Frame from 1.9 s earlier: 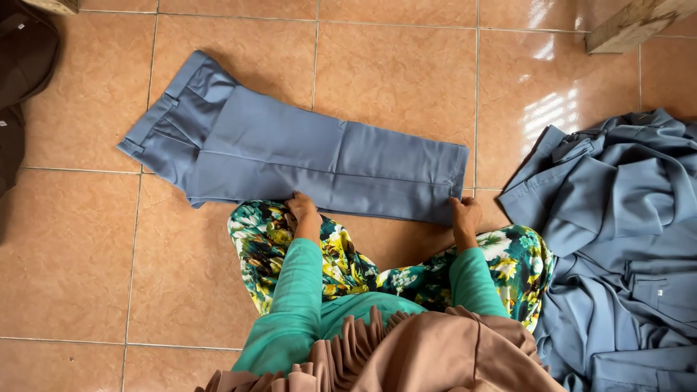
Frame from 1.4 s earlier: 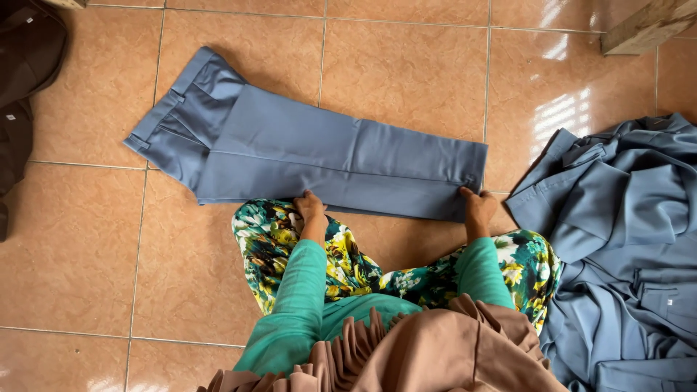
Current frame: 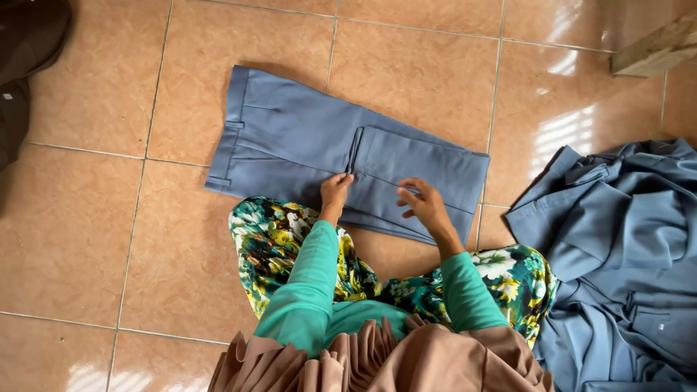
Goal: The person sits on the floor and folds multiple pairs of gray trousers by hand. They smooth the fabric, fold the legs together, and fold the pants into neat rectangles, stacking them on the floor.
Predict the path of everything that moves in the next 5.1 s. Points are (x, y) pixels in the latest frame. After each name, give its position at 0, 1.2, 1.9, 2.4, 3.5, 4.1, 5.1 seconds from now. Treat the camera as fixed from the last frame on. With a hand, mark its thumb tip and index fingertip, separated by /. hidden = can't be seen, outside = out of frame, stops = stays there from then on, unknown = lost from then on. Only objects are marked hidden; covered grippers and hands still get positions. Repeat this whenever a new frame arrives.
gray-blue trousers: (343, 155) (345, 159) (345, 156) (341, 161) (422, 166) (397, 157) (362, 188)
left hand: (355, 174)/(350, 173) (398, 160)/(397, 140) (362, 156)/(356, 137) (362, 161)/(351, 140) (443, 184)/(444, 184) (350, 171)/(344, 154) (352, 207)/(346, 203)
right hand: (397, 190)/(400, 184) (431, 165)/(437, 145) (455, 151)/(468, 154) (482, 158)/(492, 145) (483, 175)/(487, 171) (424, 205)/(425, 191) (420, 243)/(405, 213)

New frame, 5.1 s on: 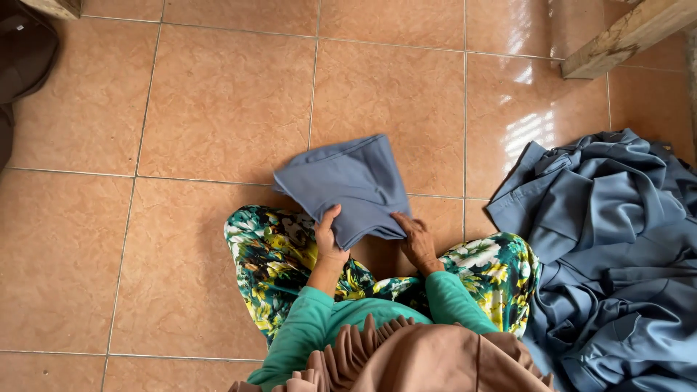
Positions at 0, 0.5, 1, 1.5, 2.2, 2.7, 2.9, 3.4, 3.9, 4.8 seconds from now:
gray-blue trousers: (348, 187) (376, 162) (370, 162) (343, 181) (24, 276) (95, 275) (89, 276) (91, 270) (56, 275) (315, 189)
left hand: (341, 201)/(335, 199) (397, 216)/(388, 239) (362, 199)/(350, 207) (351, 189)/(334, 184) (129, 280)/(126, 280) (174, 297)/(166, 306) (174, 289)/(164, 308) (166, 293)/(131, 319) (195, 238)/(159, 239) (375, 181)/(359, 162)
right hand: (406, 238)/(390, 211) (400, 221)/(403, 211) (391, 221)/(392, 216) (420, 162)/(429, 173) (201, 174)/(212, 157) (225, 211)/(222, 183) (220, 194)/(227, 185) (240, 188)/(242, 176) (205, 215)/(199, 188) (394, 188)/(409, 170)

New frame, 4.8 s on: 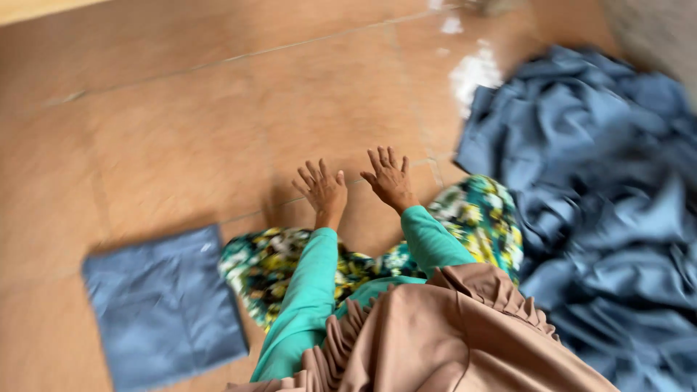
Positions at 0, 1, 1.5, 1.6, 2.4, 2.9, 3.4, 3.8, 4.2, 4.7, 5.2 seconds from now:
gray-blue trousers: hidden outside (634, 220) (614, 207) (644, 218) (603, 209) (595, 180) (576, 176) (567, 175) (539, 169) (465, 168)
left hand: (341, 174)/(321, 161) (598, 250)/(591, 236) (535, 177)/(515, 160) (491, 167)/(491, 159) (643, 184)/(626, 143) (558, 112)/(543, 112) (494, 110)/(480, 120) (472, 117)/(461, 126) (463, 107)/(453, 118) (439, 120)/(424, 121) (329, 130)/(316, 132)
right hand: (361, 173)/(369, 152) (633, 280)/(690, 299) (507, 192)/(524, 173) (499, 193)/(507, 174) (595, 177)/(626, 161) (593, 228)/(634, 248) (640, 117)/(696, 105) (525, 123)/(563, 94) (511, 135)/(505, 120) (466, 156)/(454, 137) (400, 178)/(398, 177)

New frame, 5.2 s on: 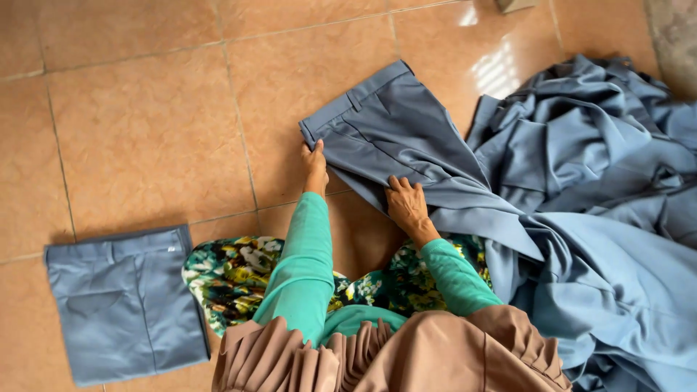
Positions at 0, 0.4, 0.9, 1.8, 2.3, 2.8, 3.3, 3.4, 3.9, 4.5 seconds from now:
gray-blue trousers: (463, 196) (440, 193) (396, 175) (335, 171) (328, 164) (234, 161) (233, 164) (234, 163) (235, 166) (243, 165)
left hand: (321, 136)/(308, 136) (301, 123)/(292, 124) (234, 97)/(227, 93) (240, 180)/(248, 193) (246, 148)/(265, 149) (88, 163)/(112, 176) (245, 186)/(226, 172) (277, 194)/(262, 170) (258, 177)/(254, 173) (262, 198)/(255, 197)
right hand: (391, 198)/(390, 196) (374, 208)/(381, 201) (351, 172)/(356, 168) (302, 194)/(307, 197) (361, 201)/(363, 197) (338, 199)/(329, 191) (349, 193)/(350, 179) (364, 184)/(368, 174) (422, 180)/(419, 166) (386, 119)/(366, 100)

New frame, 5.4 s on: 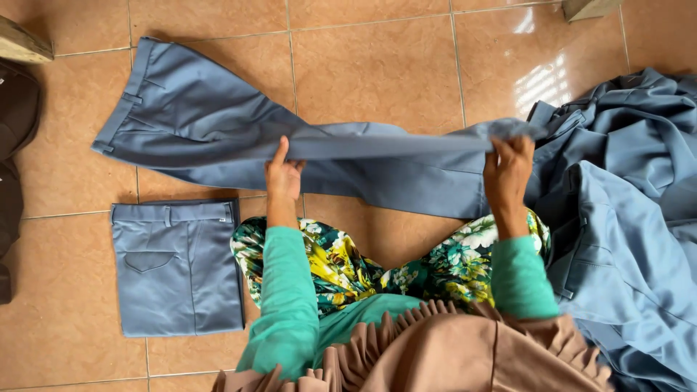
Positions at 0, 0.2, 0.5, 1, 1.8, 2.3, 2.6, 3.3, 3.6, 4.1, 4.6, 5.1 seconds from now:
gray-blue trousers: (300, 150) (296, 152) (297, 155) (300, 156) (312, 148) (327, 146) (351, 148) (319, 148) (317, 148) (319, 146) (315, 148) (399, 166)
left hand: (286, 137)/(279, 149) (303, 184)/(299, 191) (305, 186)/(286, 192) (315, 177)/(297, 195) (302, 172)/(303, 180) (375, 186)/(378, 185) (450, 208)/(450, 202) (339, 180)/(329, 175) (333, 189)/(325, 186) (330, 186)/(325, 188) (325, 196)/(323, 180) (403, 220)/(411, 198)
right hand: (493, 151)/(491, 142) (460, 206)/(456, 200) (485, 194)/(494, 183) (472, 184)/(492, 185) (541, 111)/(525, 95) (553, 154)/(544, 161) (535, 131)/(530, 122) (451, 182)/(460, 174) (434, 199)/(438, 186) (430, 218)/(433, 215) (445, 194)/(461, 182) (519, 183)/(518, 150)

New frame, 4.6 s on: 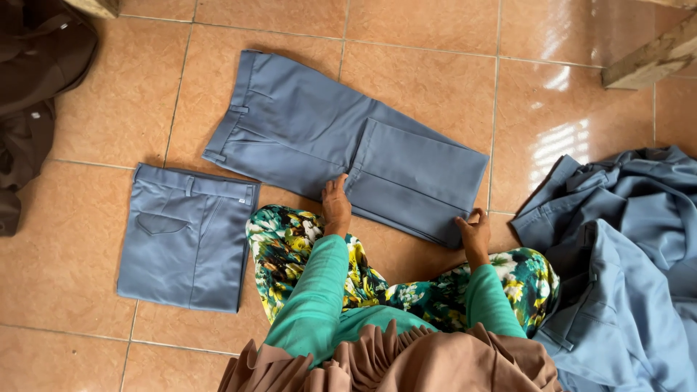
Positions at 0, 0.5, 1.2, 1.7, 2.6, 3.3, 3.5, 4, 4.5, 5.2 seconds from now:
gray-blue trousers: (343, 146) (423, 178) (411, 181) (412, 179) (371, 162) (391, 165) (397, 186) (304, 166) (180, 237) (198, 235)
left hand: (341, 193)/(344, 177) (411, 232)/(424, 213) (354, 182)/(353, 180) (355, 201)/(333, 189) (418, 160)/(418, 149) (404, 206)/(391, 213) (404, 214)/(390, 213) (260, 208)/(257, 198) (187, 295)/(182, 292) (207, 296)/(201, 301)
right hand: (457, 218)/(474, 209) (541, 214)/(544, 184) (430, 216)/(442, 200) (415, 250)/(435, 219) (411, 235)/(410, 225) (430, 208)/(427, 207) (449, 172)/(448, 175) (353, 108)/(360, 100) (237, 196)/(246, 187) (250, 192)/(265, 179)

